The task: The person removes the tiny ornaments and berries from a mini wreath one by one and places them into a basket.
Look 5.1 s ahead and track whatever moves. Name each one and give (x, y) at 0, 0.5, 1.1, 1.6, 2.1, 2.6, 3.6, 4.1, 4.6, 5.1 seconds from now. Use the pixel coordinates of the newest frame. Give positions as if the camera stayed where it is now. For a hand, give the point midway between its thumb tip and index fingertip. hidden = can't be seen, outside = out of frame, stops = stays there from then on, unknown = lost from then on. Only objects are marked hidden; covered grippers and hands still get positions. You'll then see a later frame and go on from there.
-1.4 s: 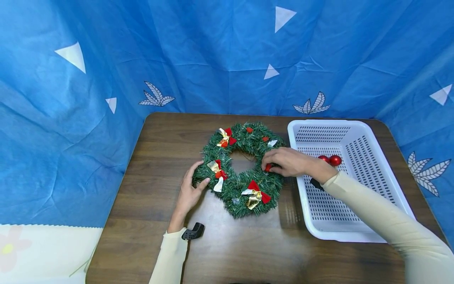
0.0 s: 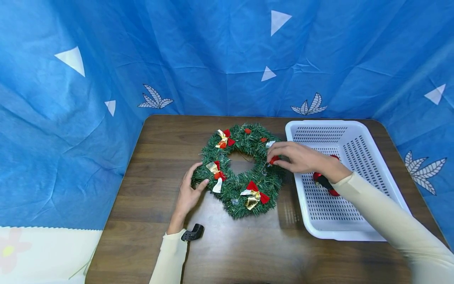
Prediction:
small red ornament: (274, 159) (281, 159) (297, 157) (310, 162) (319, 168) (305, 182) stops
right hand: (272, 165) (282, 163) (297, 161) (311, 167) (319, 172) (321, 172) (304, 159) (289, 149) (274, 139) (266, 137)

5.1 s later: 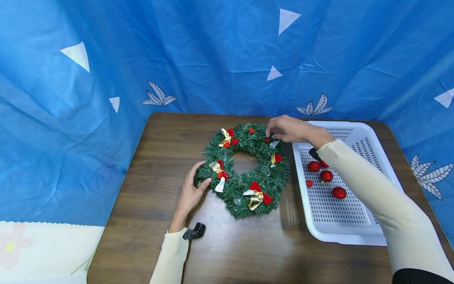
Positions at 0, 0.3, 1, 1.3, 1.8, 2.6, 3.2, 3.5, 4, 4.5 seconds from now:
small red ornament: (267, 140) (267, 140) (268, 140) (268, 140) (268, 140) (269, 136) (275, 136) (280, 135) (289, 135) (301, 133)
right hand: (270, 137) (268, 138) (268, 143) (267, 143) (267, 143) (267, 140) (274, 140) (279, 139) (288, 139) (300, 137)

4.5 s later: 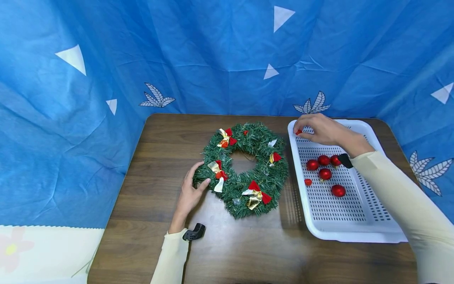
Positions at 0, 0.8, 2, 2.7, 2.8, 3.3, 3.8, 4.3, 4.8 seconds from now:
small red ornament: (299, 132) (308, 143) (301, 153) stops
right hand: (298, 136) (308, 147) (301, 139) (288, 133) (286, 133) (273, 132) (261, 131) (247, 131) (244, 135)

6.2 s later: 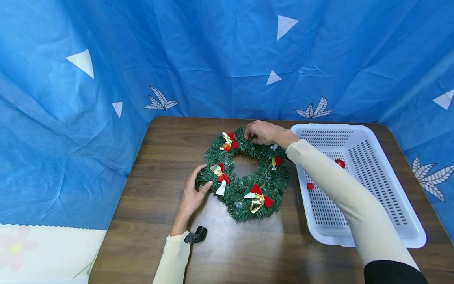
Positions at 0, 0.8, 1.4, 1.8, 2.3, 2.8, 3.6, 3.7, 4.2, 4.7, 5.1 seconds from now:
small red ornament: (250, 139) (253, 138) (256, 136) (263, 136) (273, 136) (282, 136) (303, 138) (305, 138) (312, 147) (316, 150) (320, 160)
right hand: (249, 141) (252, 141) (254, 141) (262, 140) (272, 140) (281, 141) (301, 143) (304, 144) (311, 154) (315, 156) (316, 153)

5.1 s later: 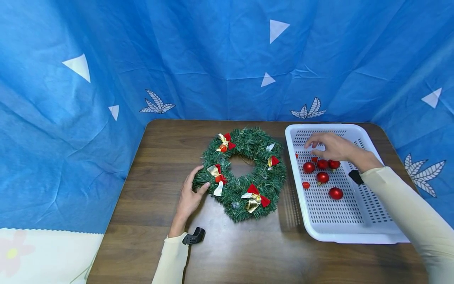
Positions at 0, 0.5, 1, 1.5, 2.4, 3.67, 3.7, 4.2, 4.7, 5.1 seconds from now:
small red ornament: (223, 148) (223, 148) (223, 148) (223, 148) (223, 148) (225, 148) (225, 148) (226, 149) (228, 148) (236, 144)
right hand: (310, 153) (304, 145) (291, 141) (274, 141) (244, 146) (223, 151) (223, 151) (225, 153) (225, 152) (234, 148)

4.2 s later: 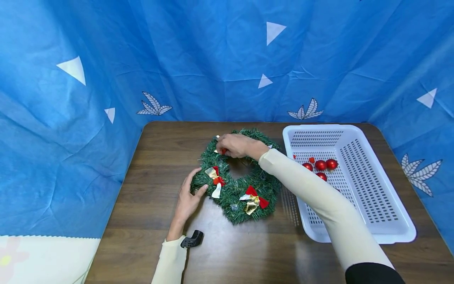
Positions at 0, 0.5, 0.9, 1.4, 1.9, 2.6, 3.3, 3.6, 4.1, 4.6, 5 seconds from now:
small red ornament: (224, 151) (226, 149) (234, 146) (256, 142) (283, 143) (305, 159) (311, 160) hidden hidden hidden hidden
right hand: (222, 155) (223, 153) (231, 150) (253, 147) (282, 148) (304, 164) (306, 162) (301, 158) (289, 156) (264, 158) (244, 165)

